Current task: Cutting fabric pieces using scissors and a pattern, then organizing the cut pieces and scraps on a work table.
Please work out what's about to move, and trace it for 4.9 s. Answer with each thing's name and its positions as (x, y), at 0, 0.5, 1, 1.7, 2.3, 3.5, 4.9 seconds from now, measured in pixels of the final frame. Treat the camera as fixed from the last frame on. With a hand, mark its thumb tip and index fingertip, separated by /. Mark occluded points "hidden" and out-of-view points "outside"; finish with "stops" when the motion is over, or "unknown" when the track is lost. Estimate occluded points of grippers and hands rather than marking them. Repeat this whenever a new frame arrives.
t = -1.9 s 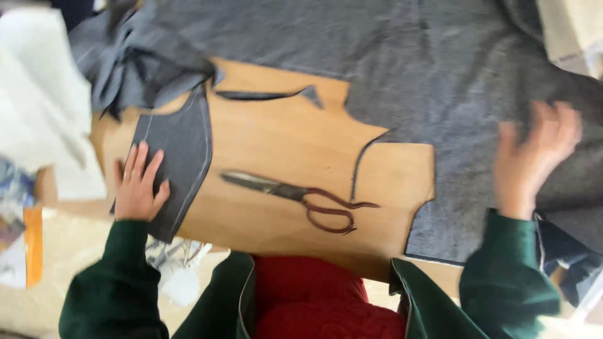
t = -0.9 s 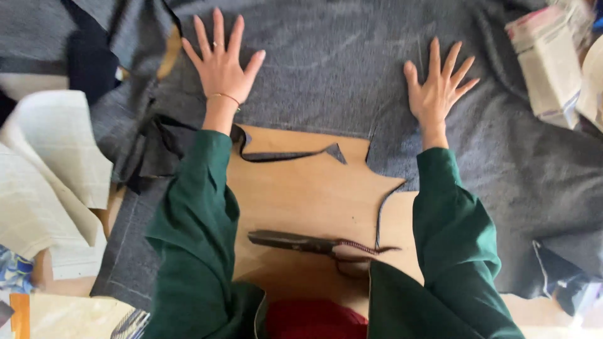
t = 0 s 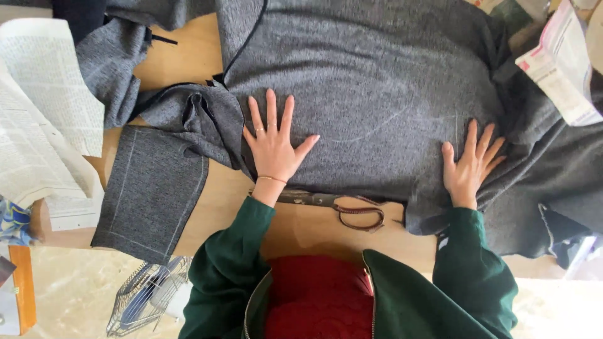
large grey fabric with chalk lines: (377, 108) (382, 110) (366, 100) (399, 99) (390, 103) (380, 110) (380, 110)
tailor's scissors with red handles: (323, 200) (323, 200) (323, 200) (323, 200) (323, 200) (321, 205) (322, 227)
grey fabric scrap with long strip: (193, 115) (193, 115) (193, 115) (193, 115) (193, 115) (184, 123) (176, 125)
left hand: (318, 135)/(290, 97) (318, 99)/(306, 57) (258, 66)/(255, 31) (335, 94)/(329, 57) (301, 79)/(289, 40) (251, 191)/(236, 144) (272, 184)/(259, 153)
right hand: (445, 145)/(474, 123) (430, 95)/(449, 66) outside (355, 34)/(355, 5) (319, 71)/(323, 38) (316, 220)/(324, 206) (363, 191)/(373, 177)

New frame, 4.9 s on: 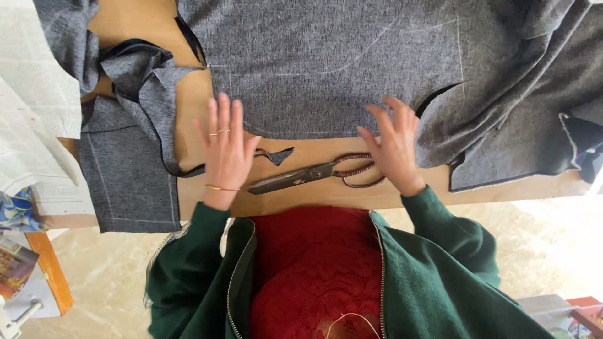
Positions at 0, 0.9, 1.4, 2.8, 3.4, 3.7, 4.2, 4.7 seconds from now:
left hand: (262, 133)/(241, 100) (298, 93)/(280, 54) (296, 93)/(280, 56) (297, 89)/(281, 50) (299, 90)/(283, 51) (298, 90)/(283, 53) (292, 94)/(276, 58) (295, 90)/(276, 52)
right hand: (359, 125)/(368, 106) outside outside outside outside outside outside (495, 22)/outside

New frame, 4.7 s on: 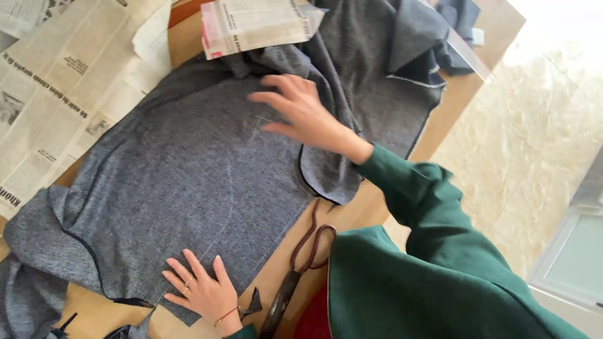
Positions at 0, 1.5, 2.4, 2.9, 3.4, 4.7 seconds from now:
newspaper pattern piece with pink edge: (259, 24) (156, 207) (163, 220) (161, 218) (158, 222) (163, 217)
left hand: (217, 259)/(185, 252) (167, 250)/(129, 249) (205, 226)/(168, 222) (199, 225)/(168, 219) (196, 225)/(167, 218) (193, 227)/(191, 229)
right hand: (261, 125)/(252, 95) (192, 194)/(172, 202) (203, 223)/(179, 225) (203, 222)/(175, 225) (218, 250)/(193, 237) (287, 269)/(263, 268)

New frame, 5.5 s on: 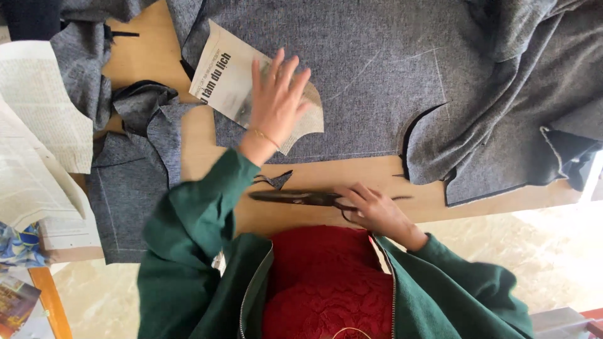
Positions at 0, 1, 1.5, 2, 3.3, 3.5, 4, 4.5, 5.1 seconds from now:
tailor's scissors with red handles: (325, 199) (363, 145) (359, 140) (359, 135) (360, 142) (354, 150) (344, 158) stops
right hand: (356, 208)/(339, 189) (378, 164)/(356, 151) (371, 156)/(352, 146) (369, 155)/(352, 141) (376, 162)/(354, 153) (367, 171)/(348, 161) (345, 178)/(335, 163) (340, 180)/(334, 164) (339, 180)/(333, 164)

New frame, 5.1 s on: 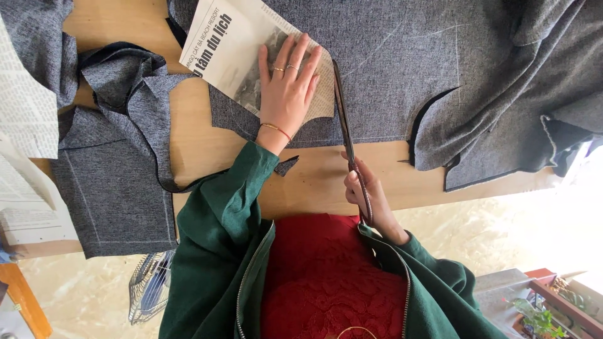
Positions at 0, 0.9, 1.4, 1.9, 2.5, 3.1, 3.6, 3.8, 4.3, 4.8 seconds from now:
tailor's scissors with red handles: (349, 147) (349, 147) (349, 148) (362, 147) (330, 175) (327, 172) (327, 169) stops
newspaper pattern piece with pink edge: (254, 58) (255, 59) (255, 59) (256, 57) outside (302, 7) (300, 4) (300, 4) (299, 1) (294, 4)
left hand: (318, 74)/(321, 46) (318, 74)/(322, 45) (319, 73)/(322, 45) (314, 70)/(319, 43) (291, 27)/(293, 25) (276, 56)/(309, 33) (291, 56)/(300, 24) (300, 60)/(300, 23) (247, 13)/outside (326, 77)/(303, 33)
right hand: (350, 173)/(340, 153) (349, 170)/(339, 153) (348, 170)/(339, 154) (362, 172)/(353, 153) (355, 189)/(342, 168) (354, 178)/(343, 160) (356, 176)/(352, 156) (360, 128)/(364, 101) (328, 77)/(331, 38) (329, 77)/(331, 36)

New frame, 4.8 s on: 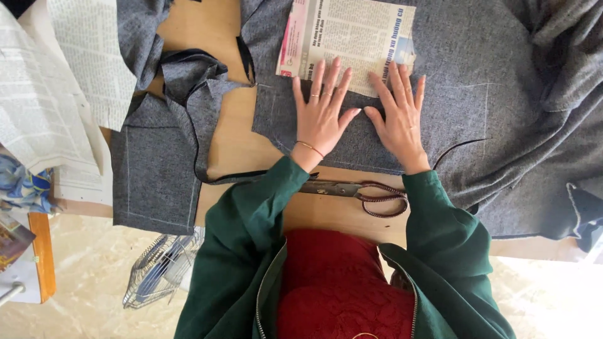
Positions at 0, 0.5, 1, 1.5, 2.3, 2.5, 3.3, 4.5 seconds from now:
newspaper pattern piece with pink edge: (347, 42) (345, 44) (348, 48) (350, 47) (351, 48) (351, 48) (356, 48) (361, 61)
left hand: (362, 108)/(349, 67) (359, 111)/(346, 74) (360, 112)/(346, 75) (364, 117)/(347, 75) (368, 124)/(349, 75) (368, 124)/(349, 76) (352, 79)/(340, 41) (367, 107)/(349, 42)
right hand: (365, 107)/(373, 73) (365, 108)/(371, 74) (373, 101)/(390, 70) (437, 95)/(451, 74) (382, 97)/(391, 75) (382, 97)/(390, 76) (387, 99)/(394, 82) outside

